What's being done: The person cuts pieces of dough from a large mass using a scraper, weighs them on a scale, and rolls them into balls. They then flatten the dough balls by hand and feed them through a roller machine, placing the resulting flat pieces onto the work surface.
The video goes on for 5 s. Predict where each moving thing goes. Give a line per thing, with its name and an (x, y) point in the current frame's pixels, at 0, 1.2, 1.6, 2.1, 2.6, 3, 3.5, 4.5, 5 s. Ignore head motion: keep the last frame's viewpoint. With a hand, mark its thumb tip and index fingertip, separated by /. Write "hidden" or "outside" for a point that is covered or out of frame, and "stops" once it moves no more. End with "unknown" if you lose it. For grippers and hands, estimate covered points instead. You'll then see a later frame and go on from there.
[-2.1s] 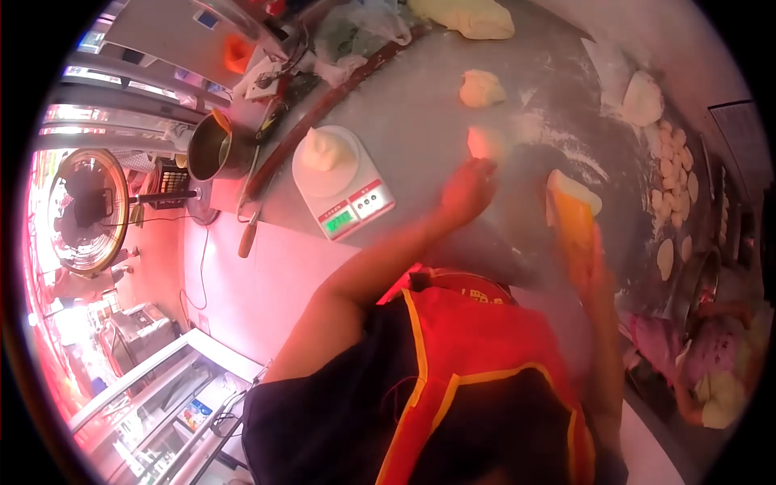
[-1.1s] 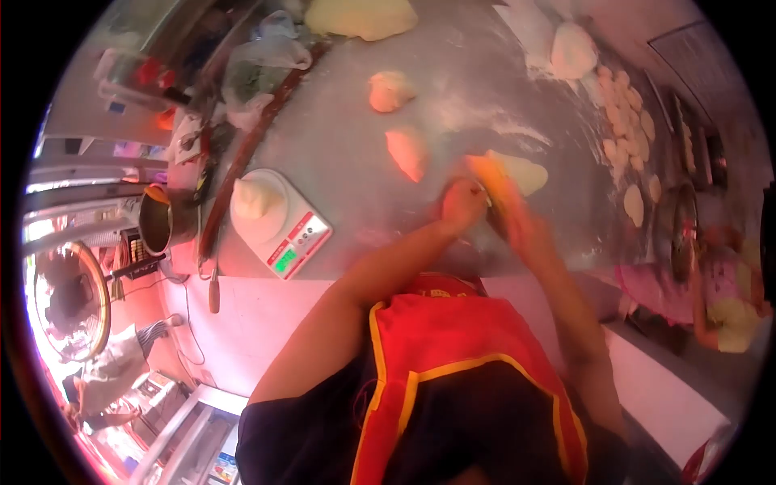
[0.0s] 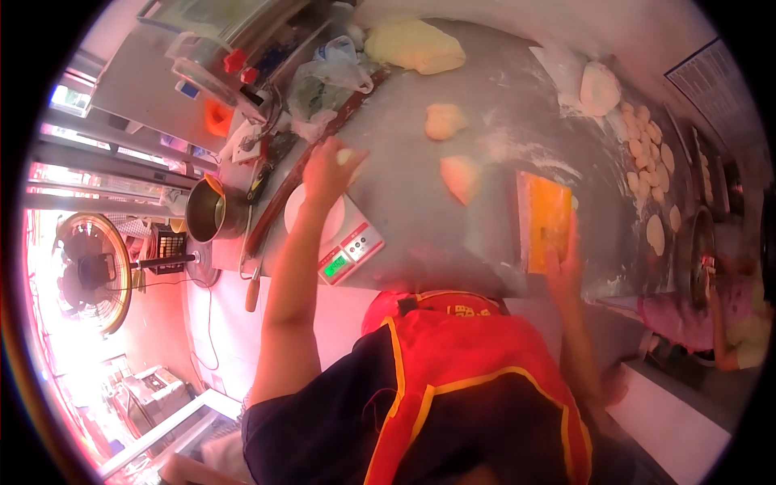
orange dough scraper: (544, 223) (516, 209) (521, 204) (565, 215) (575, 221) (554, 223) (534, 202) (528, 205) (538, 201)
dough portion: (346, 161) (392, 141) stops
dough portion: (460, 177) (316, 199) (310, 207) stops
left hand: (363, 157)/(345, 152) (308, 190)/(296, 191) (337, 188)/(330, 179) (513, 215)/(512, 199) (530, 198)/(529, 186) (522, 199)/(516, 196) (478, 175)/(471, 171) (309, 218)/(302, 193) (308, 224)/(293, 193)
right hand: (556, 247)/(576, 213) (531, 231)/(546, 194) (534, 226)/(552, 190) (574, 233)/(598, 207) (579, 240)/(604, 215) (559, 240)/(575, 206) (530, 216)/(545, 183) (535, 217)/(549, 180) (553, 205)/(568, 169)

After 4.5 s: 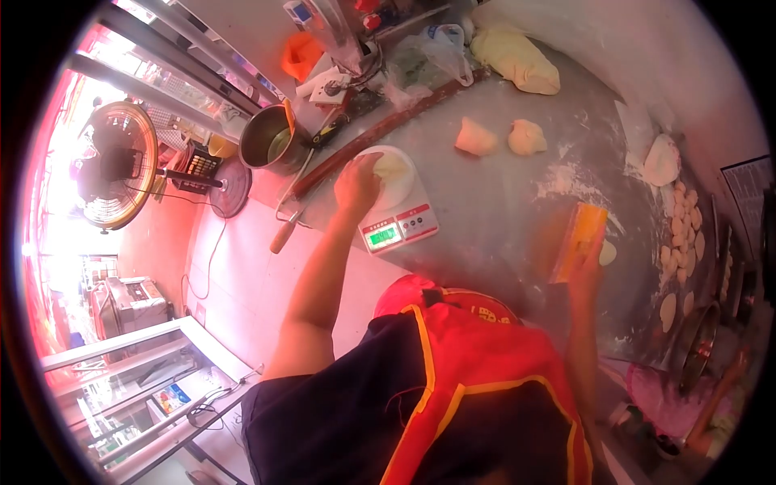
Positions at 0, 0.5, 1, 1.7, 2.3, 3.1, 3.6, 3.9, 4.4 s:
orange dough scraper: (581, 241) (590, 241) (625, 256) (622, 264) (617, 255) (602, 233) (599, 243) stops
dough portion: (388, 170) (388, 170) (386, 172) (505, 199) (495, 195) stops
wedge of dough: (606, 252) (606, 252) (606, 252) (606, 252) (587, 250) (588, 244) stops
dough portion: hidden hidden hidden hidden hidden (573, 261) (384, 174) stops
left hand: (376, 181)/(378, 154) (376, 185)/(370, 150) (386, 188)/(381, 153) (502, 200)/(510, 179) (587, 252)/(587, 224) (574, 263)/(577, 242) (373, 167)/(355, 169) (353, 163)/(339, 155) (358, 173)/(346, 160)
right hand: (583, 255)/(606, 226) (601, 249)/(624, 223) (634, 267)/(658, 250) (623, 285)/(644, 258) (614, 288)/(630, 262) (596, 256)/(617, 233) (602, 258)/(618, 230) (600, 257)/(616, 228) (605, 256)/(625, 225)

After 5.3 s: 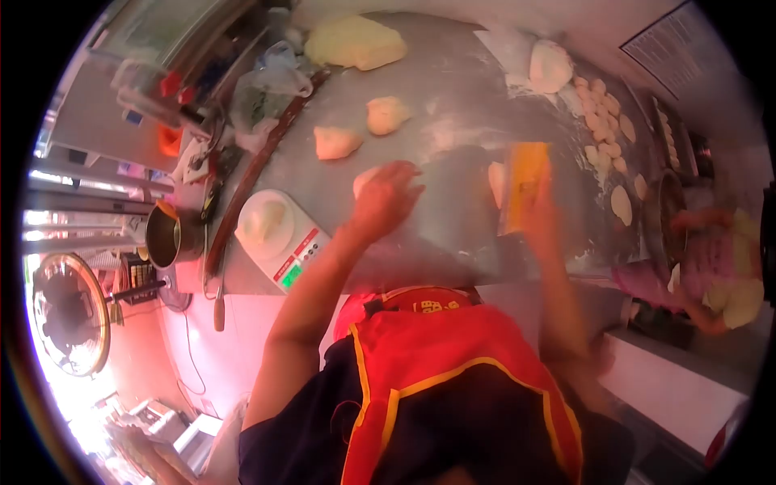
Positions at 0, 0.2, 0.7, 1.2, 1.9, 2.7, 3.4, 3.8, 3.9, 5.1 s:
orange dough scraper: (525, 187) (524, 187) (520, 153) (506, 163) (504, 169) (505, 167) (501, 185) (555, 193) (559, 195) (535, 162)
dough portion: (262, 221) (262, 221) (262, 221) (262, 221) (262, 221) (262, 221) (268, 215) (347, 144) (388, 131) (460, 102)
left hand: (416, 189)/(416, 172) (474, 182)/(476, 169) (492, 166)/(486, 163) (417, 161)/(415, 149) (272, 211)/(252, 205) (238, 225)/(229, 216) (269, 227)/(249, 205) (354, 156)/(343, 137) (391, 138)/(381, 115) (512, 188)/(504, 167)
right hand: (531, 197)/(550, 163) (522, 194)/(543, 157) (505, 185)/(532, 151) (497, 162)/(509, 149) (510, 174)/(522, 142) (520, 178)/(534, 140) (514, 197)/(530, 160) (564, 208)/(587, 180) (569, 210)/(592, 183) (535, 189)/(553, 154)

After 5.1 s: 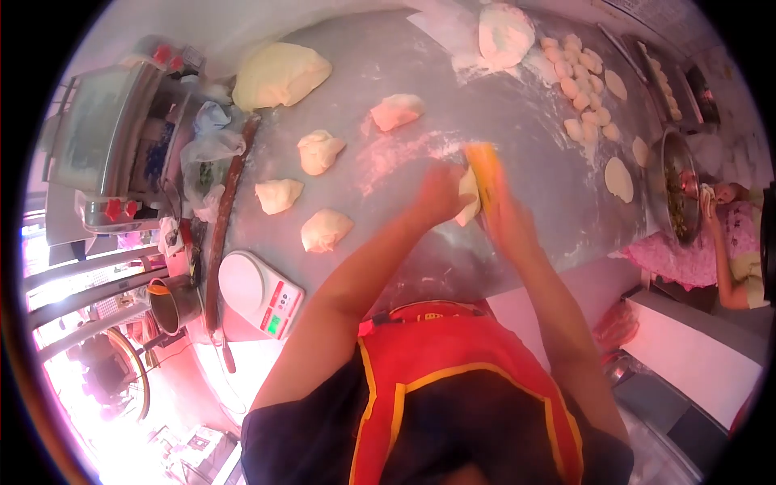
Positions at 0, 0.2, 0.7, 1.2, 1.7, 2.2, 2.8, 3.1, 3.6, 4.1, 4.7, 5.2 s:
orange dough scraper: (485, 173) (480, 173) (486, 179) (396, 207) (393, 220) (468, 226) (552, 214) (546, 205) (535, 160) (409, 23) (375, 27) (375, 27)
wedge of dough: (468, 198) (470, 194) (474, 187) (478, 178) (478, 178) (478, 178) (478, 178) (478, 178) hidden hidden hidden hidden
dough portion: hidden (418, 212) (235, 282) (234, 290) (235, 287) (294, 204) (374, 39) (366, 49) stops
left hand: (471, 199)/(460, 175) (417, 217)/(397, 198) (226, 280)/(223, 280) (213, 291)/(206, 286) (236, 278)/(225, 278) (305, 201)/(288, 197) (362, 34)/(369, 43) (401, 82)/(393, 68) (381, 106)/(375, 89) (304, 67)/(275, 61) (295, 96)/(275, 86) (256, 317)/(242, 323)
right hand: (490, 204)/(505, 159) (483, 205)/(497, 161) (486, 199)/(485, 162) (391, 249)/(382, 205) (385, 262)/(370, 220) (472, 254)/(483, 213) (562, 233)/(585, 203) (556, 223)/(573, 192) (530, 154)/(541, 124) (406, 36)/(399, 16) (436, 81)/(430, 69) (327, 248)/(305, 230)

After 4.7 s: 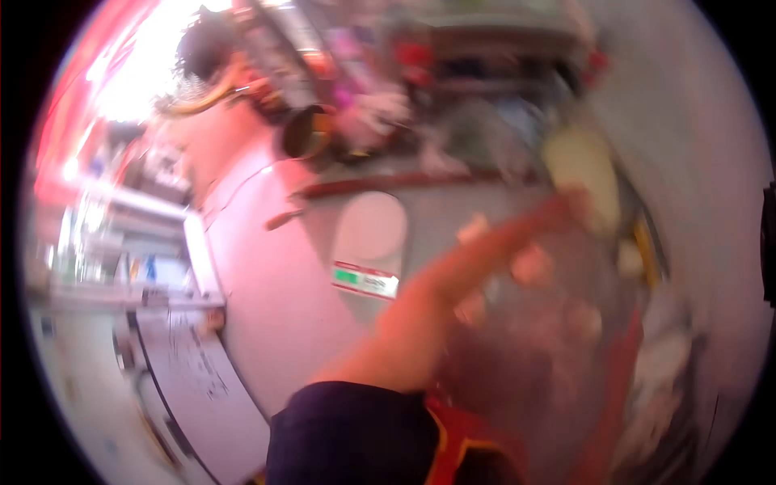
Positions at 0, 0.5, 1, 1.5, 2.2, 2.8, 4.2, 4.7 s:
white and red digital scale: (369, 245) (373, 245) (380, 237) (363, 227) stops
dough portion: (474, 229) (474, 229) (474, 229) (474, 229) (485, 243) stops
dough portion: (586, 320) (586, 320) (586, 320) (586, 320) (572, 341) (540, 341) (519, 374) (571, 384)
left hand: (579, 222)/(583, 193) (347, 255)/(331, 237) (352, 225)/(350, 218) (417, 291)/(423, 262) (500, 270)/(489, 224) (497, 267)/(490, 225) (517, 365)/(536, 345) (545, 296)/(559, 264)
right hand: (616, 334)/(625, 323) (469, 348)/(479, 321) (382, 277)/(385, 275) (508, 349)/(534, 335) (571, 345)/(586, 332) (532, 350)/(557, 338) (537, 382)/(559, 374) (554, 404)/(566, 395)

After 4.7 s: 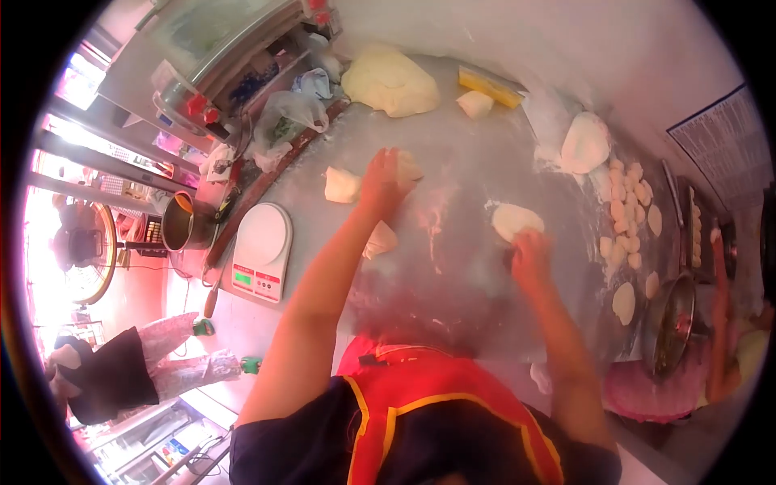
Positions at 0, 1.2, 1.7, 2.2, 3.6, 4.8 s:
dough portion: (342, 186) (342, 186) (342, 186) (390, 186) (445, 174) (435, 135)
dough portion: (403, 170) hidden (462, 269) (464, 280) stops
left hand: (413, 176)/(401, 146) (455, 198)/(447, 175) (463, 264)/(460, 236) (406, 197)/(397, 181) (422, 186)/(419, 174) (385, 243)/(382, 222)
right hand: (516, 247)/(517, 232) (446, 183)/(459, 163) (474, 274)/(480, 261) (472, 242)/(485, 219) (457, 193)/(456, 181) (467, 246)/(468, 223)

